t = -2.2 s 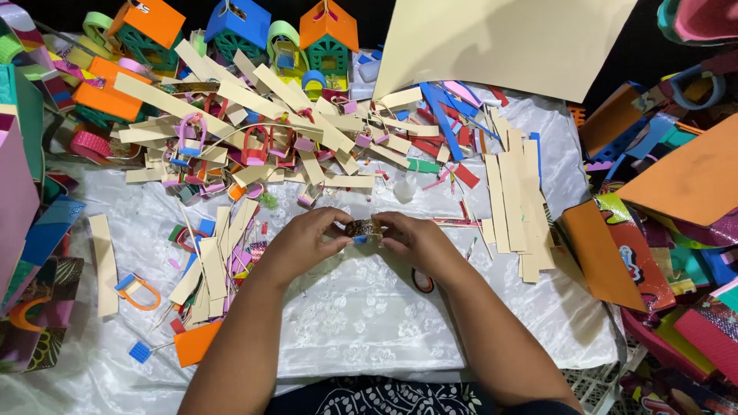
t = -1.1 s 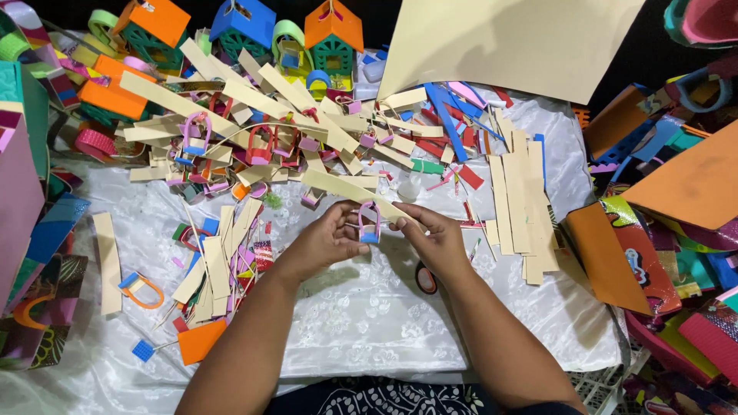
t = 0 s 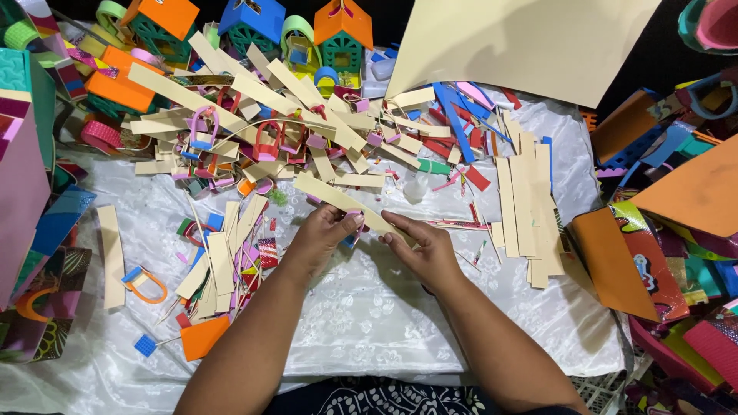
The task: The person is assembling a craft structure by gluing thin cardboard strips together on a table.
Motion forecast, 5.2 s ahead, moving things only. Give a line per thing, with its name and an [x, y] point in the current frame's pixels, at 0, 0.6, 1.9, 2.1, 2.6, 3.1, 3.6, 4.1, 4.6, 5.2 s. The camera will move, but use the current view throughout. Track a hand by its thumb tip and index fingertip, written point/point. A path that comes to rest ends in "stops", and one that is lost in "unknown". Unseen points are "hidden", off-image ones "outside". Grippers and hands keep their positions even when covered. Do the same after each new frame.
cardboard strip with purple loop and blue seat: [349, 207] [346, 207] [341, 204] [341, 204] [342, 202] [334, 154] [232, 100] [240, 108] stops
left hand: [361, 222]/[361, 213] [362, 222]/[358, 215] [354, 211]/[351, 213] [353, 209]/[350, 211] [347, 210]/[347, 213] [329, 197]/[334, 193] [357, 233]/[357, 231] [351, 225]/[352, 229] [356, 231]/[358, 225] [358, 232]/[363, 229]
right hand: [386, 237]/[382, 212] [388, 235]/[384, 211] [388, 228]/[384, 211] [389, 229]/[384, 212] [388, 229]/[384, 212] [388, 190]/[387, 170] [294, 105]/[279, 87] [301, 240]/[292, 233] [532, 193]/[536, 191] [505, 203]/[514, 212]

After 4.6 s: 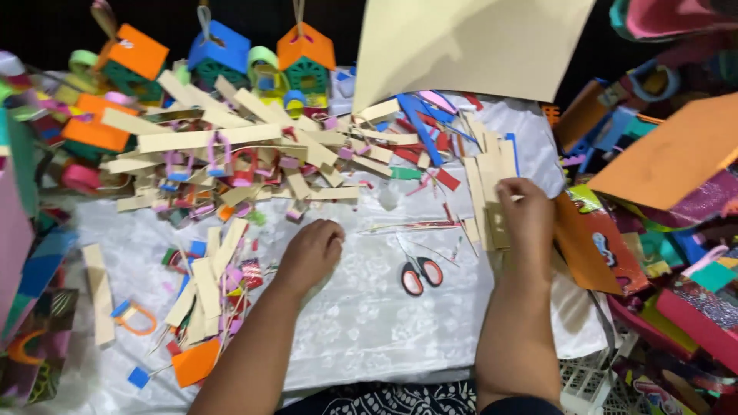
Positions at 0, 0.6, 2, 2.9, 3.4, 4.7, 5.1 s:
plain beige cardboard strip: [477, 204] [477, 189] [355, 266] stops
small translucent glue bottle: [387, 198] [387, 198] [391, 196] [399, 245] [395, 244] stops
left hand: [338, 242]/[339, 236] [340, 242]/[344, 239] [340, 237]/[344, 229] [349, 283]/[347, 242] stops
right hand: [496, 188]/[500, 186] [474, 200]/[484, 208] [389, 207]/[399, 186] [400, 251]/[396, 246] [393, 251]/[392, 247] [388, 252]/[388, 246] [388, 253]/[389, 247]

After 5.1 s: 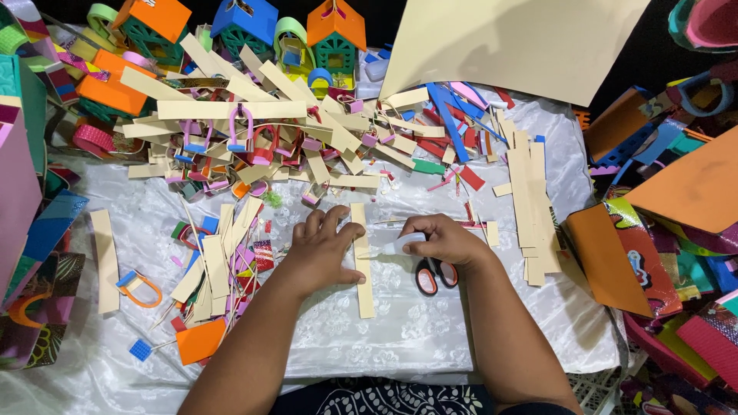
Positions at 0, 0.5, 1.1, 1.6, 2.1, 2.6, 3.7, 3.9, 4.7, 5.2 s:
small translucent glue bottle: [407, 242] [407, 243] [408, 242] [408, 244] [408, 243] [407, 243] [460, 175] [433, 182] [405, 188] [405, 188]
right hand: [402, 250]/[403, 244] [402, 250]/[403, 244] [403, 250]/[405, 244] [403, 251]/[404, 244] [401, 250]/[404, 244] [403, 252]/[404, 246] [450, 189]/[457, 163] [418, 192]/[427, 174] [476, 211]/[480, 208] [472, 211]/[469, 198]

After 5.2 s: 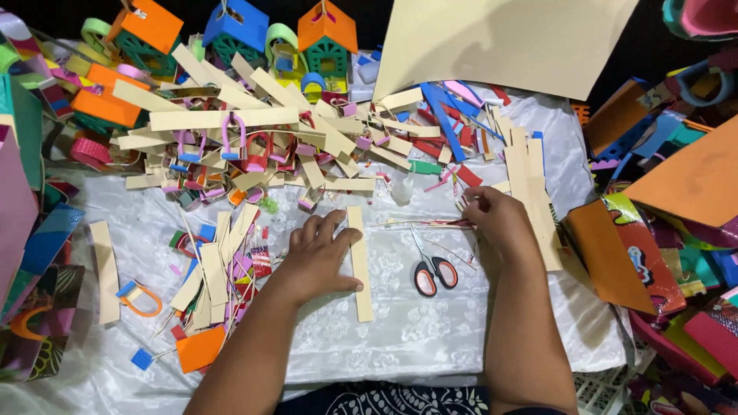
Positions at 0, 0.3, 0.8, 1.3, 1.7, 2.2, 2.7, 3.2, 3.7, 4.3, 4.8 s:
small red cardboard sliver: [465, 204] [471, 194] [388, 249] [374, 250] hidden hidden hidden hidden hidden [363, 256] [367, 253]
right hand: [470, 210]/[467, 198] [472, 203]/[468, 199] [389, 258]/[390, 251] [375, 260]/[370, 254] [369, 263]/[365, 256] [367, 265]/[362, 258] [365, 264]/[360, 257] [363, 267]/[361, 261] [362, 267]/[357, 257] [372, 258]/[365, 254] [378, 258]/[371, 253]

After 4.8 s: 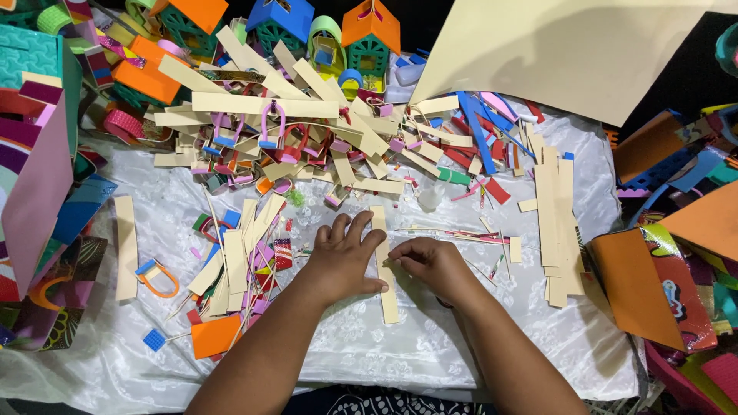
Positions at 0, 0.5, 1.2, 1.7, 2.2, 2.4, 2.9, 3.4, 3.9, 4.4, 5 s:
right hand: [399, 262]/[392, 257] [389, 266]/[383, 258] stops

